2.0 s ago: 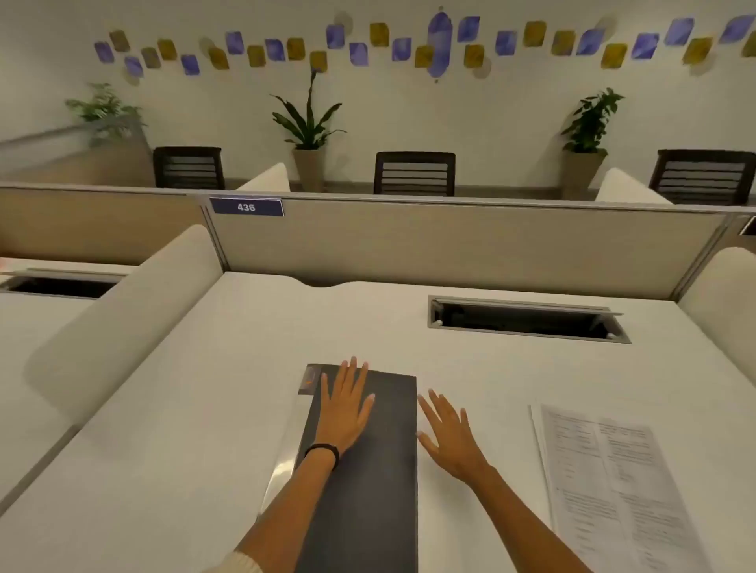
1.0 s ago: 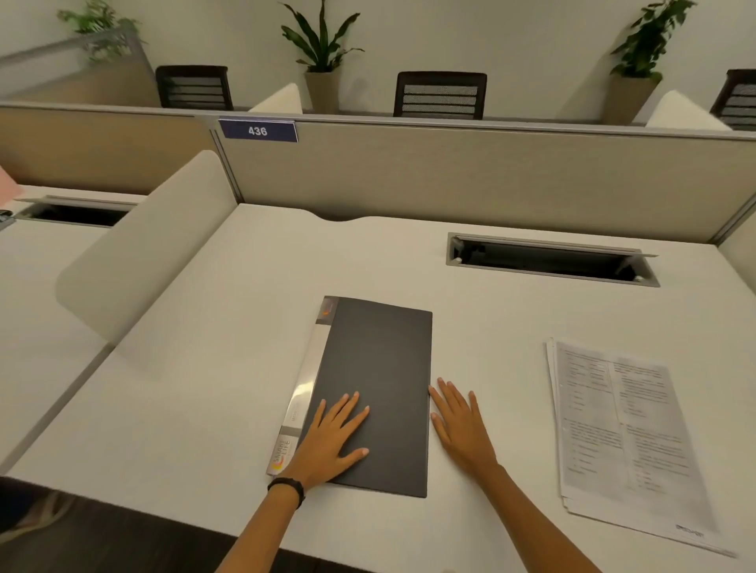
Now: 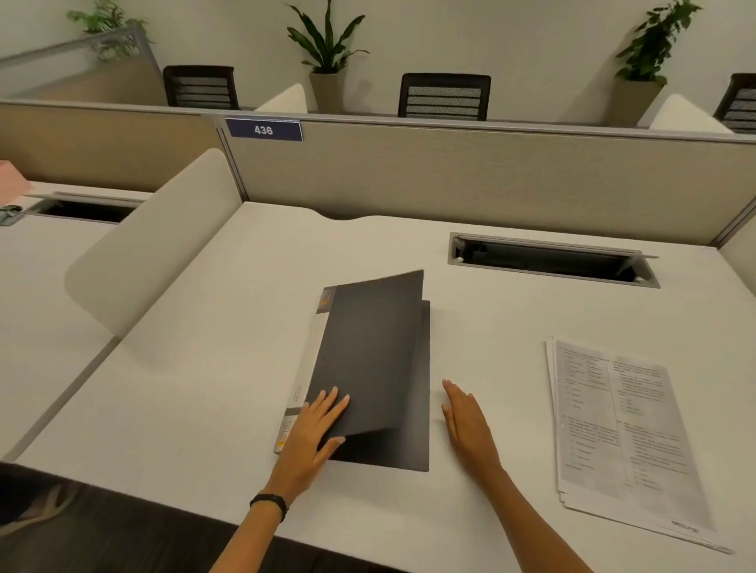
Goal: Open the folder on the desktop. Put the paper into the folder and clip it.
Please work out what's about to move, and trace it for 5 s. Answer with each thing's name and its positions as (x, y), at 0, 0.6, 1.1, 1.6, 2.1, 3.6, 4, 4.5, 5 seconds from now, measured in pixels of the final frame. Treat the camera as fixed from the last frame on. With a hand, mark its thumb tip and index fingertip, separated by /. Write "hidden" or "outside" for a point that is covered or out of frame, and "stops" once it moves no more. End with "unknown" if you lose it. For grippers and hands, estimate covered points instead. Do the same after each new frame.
dark gray clip folder: (361, 366) (354, 369) (364, 383) stops
left hand: (347, 432)/(345, 393) (258, 398)/(258, 391) (248, 403)/(244, 389) (265, 403)/(228, 378) (379, 388)/(373, 354) (373, 349)/(363, 334) (373, 372)/(364, 335) (385, 347)/(360, 326) (372, 339)/(361, 326)
right hand: (445, 404)/(443, 381) (445, 387)/(447, 366) (435, 396)/(442, 380) (464, 398)/(480, 384) (456, 383)/(470, 362) (454, 370)/(464, 354) (455, 371)/(466, 354) (459, 372)/(467, 356) (466, 373)/(475, 352)

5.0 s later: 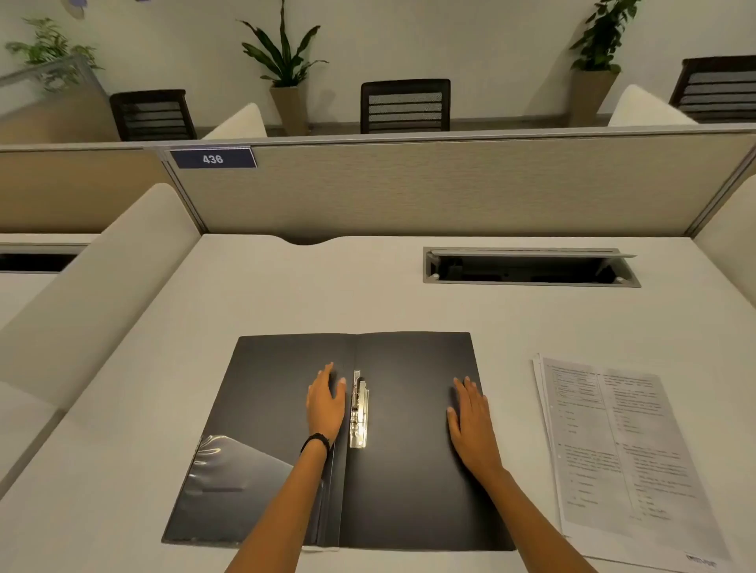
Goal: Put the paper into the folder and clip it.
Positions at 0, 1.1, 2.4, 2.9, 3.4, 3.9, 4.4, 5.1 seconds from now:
stack of printed papers: (619, 451) (610, 457) (601, 445) (506, 444) (437, 424) (420, 421) stops
left hand: (344, 381)/(332, 366) (553, 429)/(541, 407) (563, 449)/(560, 431) (458, 448)/(453, 428) (385, 437)/(389, 436) (358, 435)/(368, 444) (352, 431)/(358, 446) (367, 439)/(357, 447)
right hand: (448, 407)/(456, 380) (635, 491)/(644, 467) (666, 478)/(681, 461) (580, 448)/(578, 431) (502, 413)/(498, 398) (479, 406)/(472, 393) (469, 406)/(468, 398) (464, 402)/(471, 383)

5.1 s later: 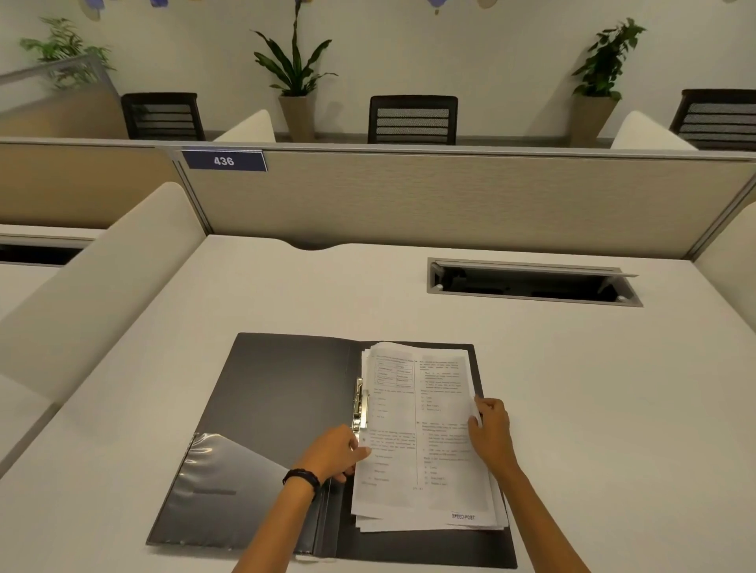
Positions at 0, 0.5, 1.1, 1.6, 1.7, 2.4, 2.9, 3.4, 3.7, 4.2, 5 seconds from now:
left hand: (371, 447)/(360, 455) (365, 381)/(361, 375) (380, 376)/(366, 367) (382, 376)/(366, 356) (381, 376)/(367, 356) (382, 369)/(356, 345) (384, 368)/(364, 344) (383, 367)/(370, 345) (382, 365)/(369, 343) (382, 363)/(366, 339) (360, 466)/(353, 441)
right hand: (471, 415)/(478, 396) (472, 410)/(478, 389) (479, 413)/(481, 387) (470, 409)/(476, 388) (470, 408)/(476, 386) (464, 377)/(471, 362) (456, 374)/(463, 360) (460, 362)/(466, 349) (463, 361)/(470, 349) (460, 367)/(464, 355) (496, 456)/(492, 442)

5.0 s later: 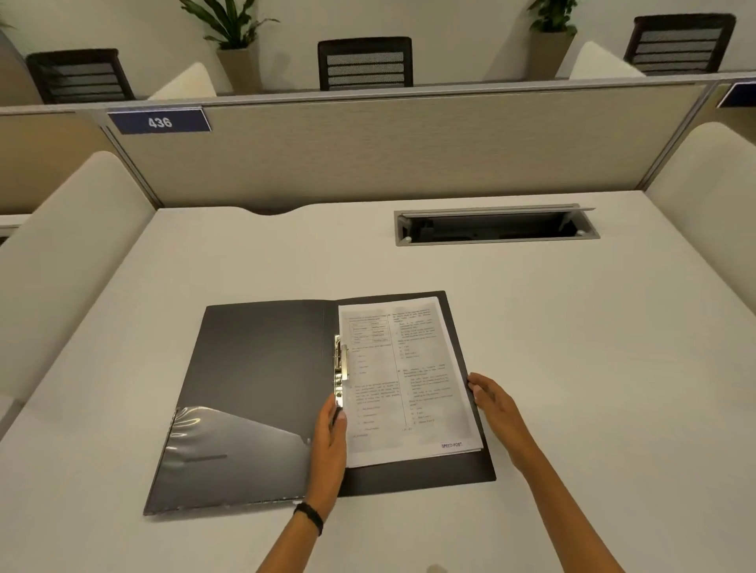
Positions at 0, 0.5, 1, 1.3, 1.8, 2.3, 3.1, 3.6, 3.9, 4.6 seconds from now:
left hand: (346, 414)/(336, 393) (325, 422)/(342, 402) (331, 421)/(351, 402) (330, 427)/(352, 408) (332, 427)/(354, 409) (341, 421)/(350, 410) (375, 331)/(374, 309) (376, 306)/(377, 297) (376, 302)/(377, 301) (397, 302)/(397, 296)
right hand: (472, 387)/(468, 376) (479, 395)/(468, 384) (485, 401)/(468, 392) (491, 401)/(469, 396) (483, 400)/(462, 394) (478, 399)/(463, 395) (370, 455)/(361, 424) (373, 461)/(361, 435) (378, 471)/(364, 449) (431, 459)/(428, 433)

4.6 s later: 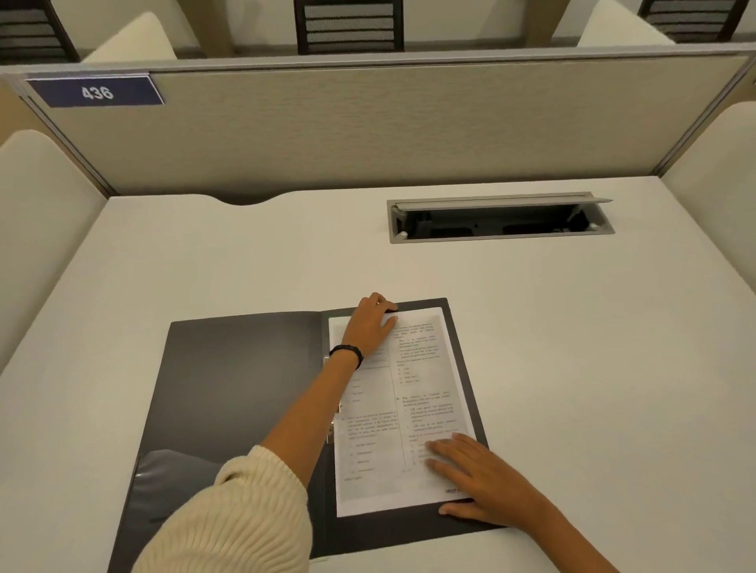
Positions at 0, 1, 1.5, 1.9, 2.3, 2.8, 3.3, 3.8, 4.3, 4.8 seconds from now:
left hand: (394, 315)/(393, 306) (369, 313)/(370, 297) (325, 370)/(328, 353) (326, 366)/(322, 347) (336, 360)/(333, 341) (333, 361)/(340, 347) (323, 385)/(333, 379) (326, 405)/(334, 395) (330, 425)/(296, 362) (333, 436)/(302, 356)
right hand: (438, 508)/(432, 470) (442, 458)/(433, 421) (381, 421)/(376, 391) (379, 418)/(376, 390) (418, 392)/(427, 363) (421, 393)/(436, 359) (419, 399)/(433, 367) stops

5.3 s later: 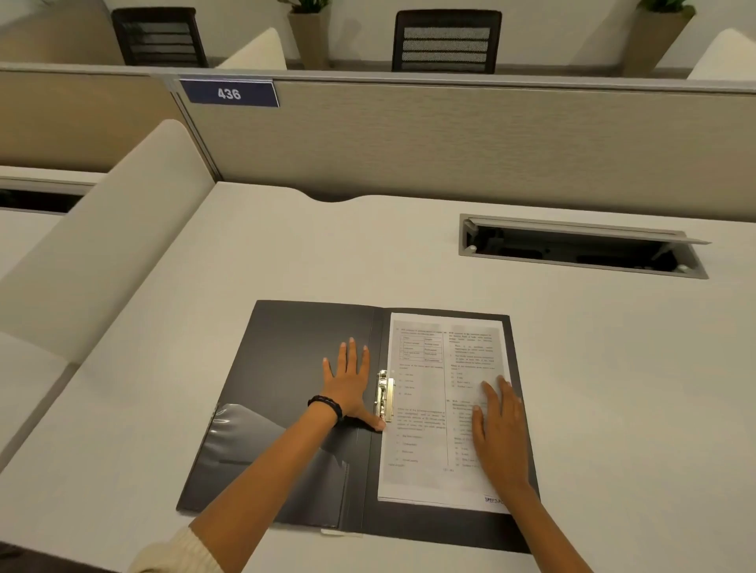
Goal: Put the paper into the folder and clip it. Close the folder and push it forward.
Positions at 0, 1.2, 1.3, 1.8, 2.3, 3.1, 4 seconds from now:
dark gray clip folder: (371, 411) (369, 426) (372, 434) (450, 509) (481, 463) (460, 451) (475, 427)
left hand: (384, 428)/(364, 346) (229, 355)/(221, 342) (233, 343)/(230, 328) (365, 345)/(375, 305) (436, 423)/(437, 389) (393, 441)/(386, 437) (393, 428)/(393, 409)
right hand: (470, 408)/(486, 381) (495, 390)/(495, 373) (493, 386)/(487, 361) (510, 385)/(502, 355) (591, 407)/(572, 385) (518, 469)/(521, 438) (552, 445)/(556, 424)

